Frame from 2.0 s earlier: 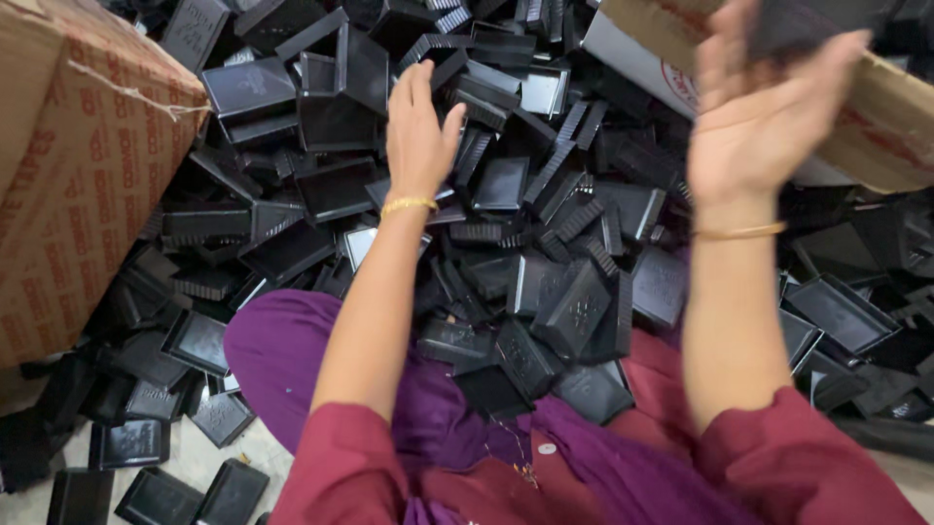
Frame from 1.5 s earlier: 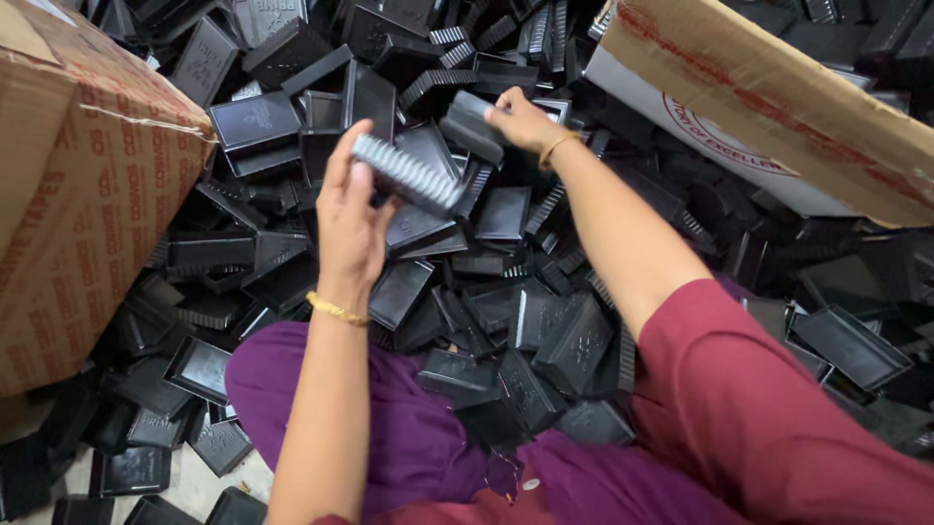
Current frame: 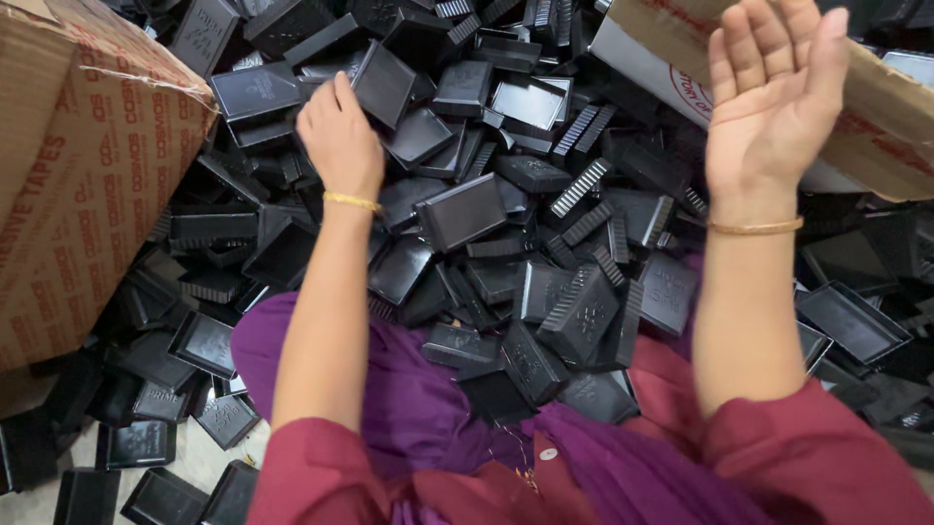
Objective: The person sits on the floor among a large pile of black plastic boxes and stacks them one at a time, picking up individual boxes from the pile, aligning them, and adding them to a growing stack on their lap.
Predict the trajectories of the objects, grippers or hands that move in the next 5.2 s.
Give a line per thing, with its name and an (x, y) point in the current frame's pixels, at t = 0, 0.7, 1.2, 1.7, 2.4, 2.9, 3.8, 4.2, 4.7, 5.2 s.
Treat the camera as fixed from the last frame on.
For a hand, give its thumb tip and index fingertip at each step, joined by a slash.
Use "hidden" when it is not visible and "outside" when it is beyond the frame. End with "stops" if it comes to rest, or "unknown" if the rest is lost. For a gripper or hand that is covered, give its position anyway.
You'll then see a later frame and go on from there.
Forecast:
black plastic box tray: (382, 83) (393, 180) (458, 201) (477, 214) hidden hidden hidden hidden hidden hidden
black ribbed box lid: (533, 172) (517, 175) (482, 193) (484, 201) hidden hidden hidden hidden hidden hidden
black plastic box tray: hidden hidden hidden hidden (493, 195) (464, 186) (524, 186) hidden hidden hidden
black ribbed box lid: hidden hidden (583, 154) (583, 154) (583, 154) (582, 158) (536, 174) hidden hidden hidden
black plastic box tray: hidden hidden hidden hidden hidden hidden hidden hidden (514, 148) (517, 184)
left hand: (363, 115)/(349, 79) (337, 169)/(356, 129) (410, 148)/(462, 136) (432, 138)/(428, 171) (488, 204)/(492, 188) (413, 146)/(464, 124) (482, 120)/(470, 155) (553, 195)/(527, 163) (538, 166)/(497, 119) (505, 129)/(521, 147)
right hand: (786, 28)/(746, 15) (518, 193)/(538, 162) (486, 232)/(496, 176) (510, 236)/(516, 215) (573, 184)/(553, 169) (571, 180)/(595, 160) (562, 191)/(578, 189) (596, 225)/(604, 197) (615, 215)/(626, 162) (594, 151)/(598, 140)

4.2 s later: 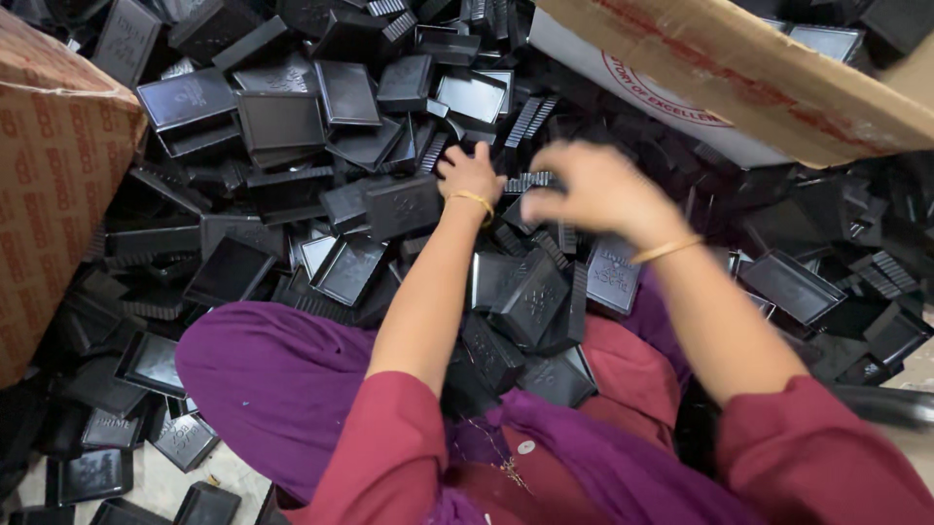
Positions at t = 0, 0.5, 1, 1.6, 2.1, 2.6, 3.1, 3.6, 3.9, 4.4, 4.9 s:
black plastic box tray: hidden (460, 132) (466, 168) (465, 150) (470, 173) hidden hidden hidden hidden hidden hidden
black ribbed box lid: hidden hidden (526, 139) (476, 145) (474, 153) hidden hidden hidden hidden hidden hidden
black plastic box tray: (347, 92) (347, 92) (347, 92) (347, 92) (347, 92) (348, 78) (434, 125) (475, 163) (479, 162) (575, 35) hidden
black ribbed box lid: hidden hidden hidden hidden hidden hidden (514, 101) (495, 142) (485, 160) (574, 35) hidden
black plastic box tray: hidden hidden hidden hidden hidden hidden hidden hidden hidden (480, 173) (487, 147)
left hand: (506, 179)/(479, 150) (484, 148)/(441, 105) (446, 112)/(466, 131) (424, 100)/(457, 91) (414, 95)/(421, 136) (373, 107)/(340, 55) (420, 125)/(408, 77) (453, 119)/(466, 96) (442, 114)/(459, 108) (461, 111)/(478, 108) (491, 175)/(496, 113)
right hand: (540, 198)/(547, 170) (562, 190)/(568, 137) (539, 130)/(541, 119) (474, 179)/(487, 129) (488, 191)/(501, 168) (533, 118)/(529, 106) (509, 125)/(529, 105) (483, 120)/(498, 103) (482, 146)/(475, 144) (590, 53)/(601, 62) (530, 203)/(534, 183)

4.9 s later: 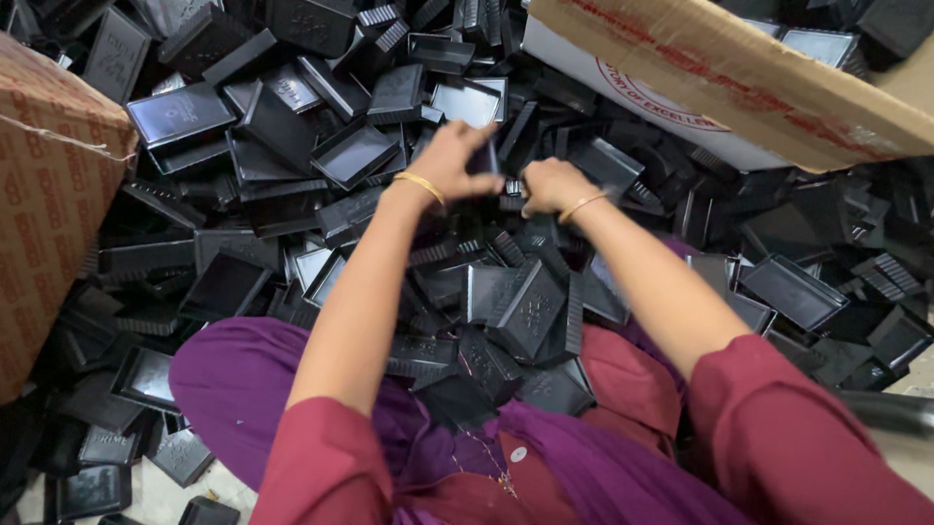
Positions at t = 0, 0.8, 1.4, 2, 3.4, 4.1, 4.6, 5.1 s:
black plastic box tray: (482, 157) (479, 181) (506, 207) hidden hidden hidden hidden hidden
black ribbed box lid: (514, 190) (504, 169) (513, 195) hidden hidden hidden hidden hidden
black plastic box tray: (355, 155) (355, 155) (355, 155) (357, 154) (514, 268) hidden hidden hidden
black embossed box lid: (527, 311) (527, 311) (527, 311) (527, 311) (527, 311) (527, 311) (568, 298) (493, 208)
left hand: (487, 185)/(491, 122) (447, 127)/(484, 102) (469, 135)/(475, 153) (354, 190)/(334, 164) (508, 319)/(501, 199) (487, 230)/(479, 208) (456, 230)/(444, 204) (447, 211)/(443, 153)
right hand: (527, 211)/(531, 191) (500, 194)/(526, 126) (521, 197)/(503, 186) (576, 285)/(550, 206) (532, 317)/(536, 211) (603, 170)/(624, 140) (588, 308)/(576, 279) (503, 267)/(521, 200)

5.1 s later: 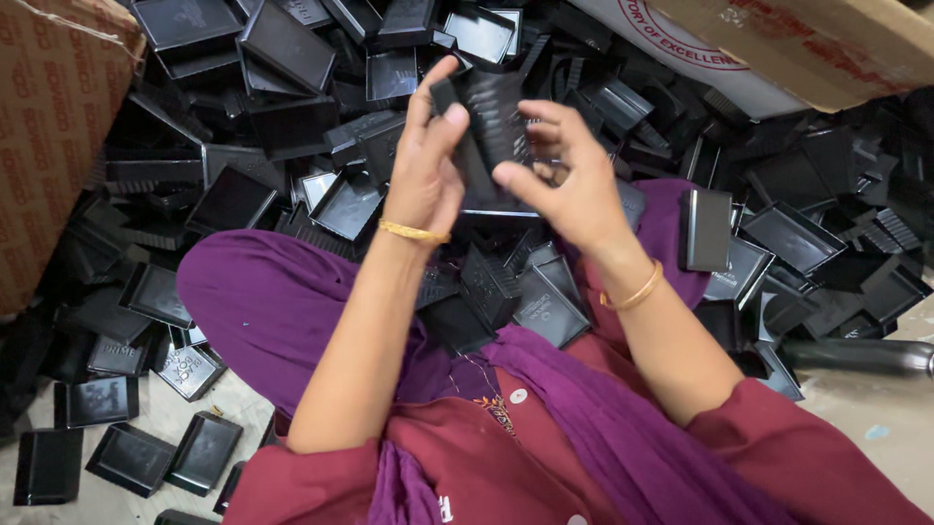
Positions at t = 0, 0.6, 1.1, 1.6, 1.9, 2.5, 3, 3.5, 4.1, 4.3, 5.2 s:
black plastic box tray: (464, 139) (474, 151) (472, 164) (482, 176) hidden hidden hidden hidden hidden hidden hidden
black embossed box lid: (499, 124) (477, 139) (471, 154) (481, 152) hidden hidden hidden hidden hidden hidden hidden
black plastic box tray: (287, 47) (287, 47) (287, 47) (287, 47) (287, 47) (404, 133) (470, 189) (471, 204) hidden hidden hidden
black ribbed box lid: hidden hidden hidden hidden (492, 197) (507, 206) (485, 177) (474, 183) hidden hidden hidden
black plastic box tray: hidden hidden hidden hidden hidden hidden hidden hidden (300, 62) (309, 91) (445, 167)
black embossed box lid: (628, 204) (628, 204) (628, 204) (628, 204) (628, 204) (628, 204) (628, 204) (628, 204) (628, 204) (582, 198) (451, 93)
left hand: (456, 107)/(453, 56) (445, 126)/(474, 125) (432, 141)/(471, 144) (442, 191)/(440, 146) (287, 42)/outside (358, 121)/(354, 87) (436, 136)/(467, 112) (454, 140)/(428, 170) (286, 71)/(267, 42) (265, 70)/(249, 47) (407, 117)/(461, 105)
right hand: (507, 177)/(528, 111) (498, 218)/(511, 130) (500, 211)/(514, 152) (538, 188)/(534, 164) (589, 93)/(575, 64) (505, 242)/(505, 178) (483, 206)/(493, 140) (503, 233)/(500, 201) (580, 176)/(615, 144) (553, 221)/(603, 173) (467, 192)/(483, 99)

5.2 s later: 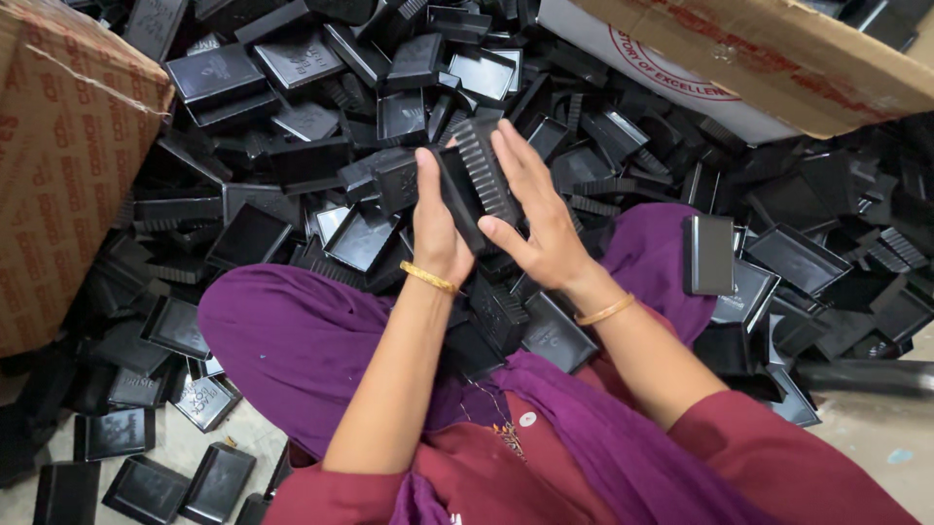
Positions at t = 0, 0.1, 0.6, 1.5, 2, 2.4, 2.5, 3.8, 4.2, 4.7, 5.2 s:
black plastic box tray: (458, 201) (466, 200) (476, 223) hidden hidden hidden hidden hidden hidden hidden hidden
black embossed box lid: (486, 172) (477, 187) (475, 202) hidden hidden hidden hidden hidden hidden hidden hidden
black embossed box lid: (400, 182) (400, 182) (400, 182) (401, 161) (430, 212) (445, 204) (445, 199) hidden hidden hidden hidden
black plastic box tray: hidden hidden (483, 154) (478, 157) (483, 176) (473, 191) (468, 187) hidden hidden hidden hidden
black ribbed box lid: (401, 114) (401, 114) (401, 114) (401, 114) (401, 114) (401, 114) (401, 114) (394, 98) (336, 162) (392, 211) (450, 226)
black plastic box tray: hidden hidden hidden hidden hidden hidden hidden (401, 172) (400, 184) (486, 175) (460, 226)
left hand: (422, 156)/(473, 143) (426, 156)/(474, 145) (448, 176)/(430, 194) (387, 181)/(365, 127) (382, 164)/(434, 152) (409, 159)/(451, 143) (413, 160)/(451, 144) (388, 145)/(370, 130) (332, 166)/(300, 124) (333, 175)/(375, 150) (410, 166)/(446, 167)
right hand: (481, 226)/(495, 140) (479, 230)/(486, 145) (518, 228)/(496, 201) (500, 169)/(476, 146) (499, 183)/(503, 148) (474, 219)/(493, 167) (468, 226)/(486, 175) (550, 60)/(537, 65) (427, 222)/(423, 181) (479, 206)/(498, 153) (450, 237)/(455, 206)

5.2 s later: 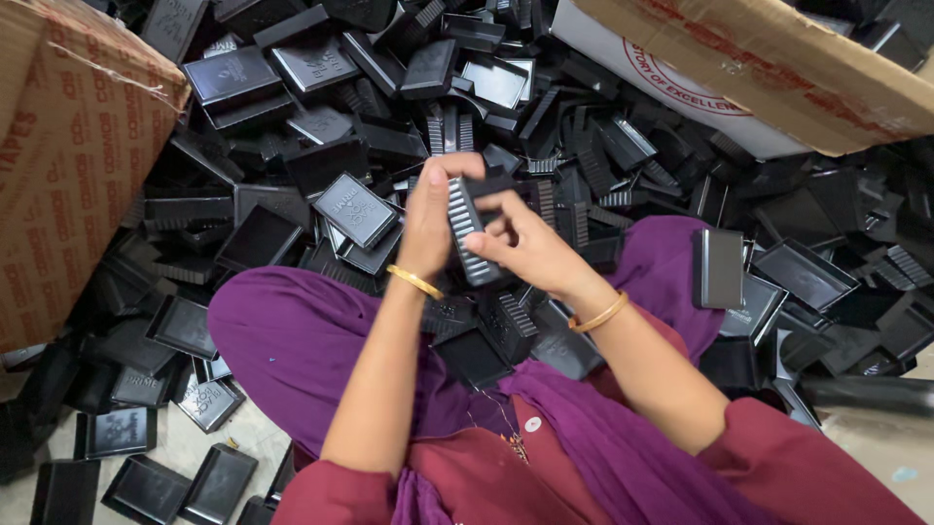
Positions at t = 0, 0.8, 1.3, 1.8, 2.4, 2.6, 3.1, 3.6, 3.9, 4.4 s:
black embossed box lid: (356, 210) (363, 195) (455, 224) (469, 217) (588, 78) hidden hidden hidden hidden hidden
black plastic box tray: hidden (487, 185) (478, 213) (479, 219) (575, 82) hidden hidden hidden hidden hidden
black embossed box lid: hidden hidden (377, 239) (377, 239) (378, 235) (378, 234) (487, 190) (526, 225) (545, 224) (536, 257)
black plastic box tray: hidden hidden hidden hidden hidden hidden (653, 169) (554, 215) (564, 218) (540, 248)
left hand: (432, 170)/(466, 172) (389, 195)/(341, 161) (418, 169)/(456, 171) (439, 174)/(474, 172) (433, 208)/(419, 221) (432, 233)/(411, 241) (462, 186)/(454, 139) (514, 174)/(546, 172) (520, 173)/(557, 171) (493, 181)/(497, 209)
right hand: (468, 241)/(473, 211) (530, 188)/(513, 153) (485, 237)/(505, 205) (478, 258)/(485, 213) (612, 128)/(622, 125) (700, 112)/(686, 116) (660, 178)/(680, 167) (543, 251)/(575, 196) (558, 264)/(582, 211) (553, 288)/(567, 269)

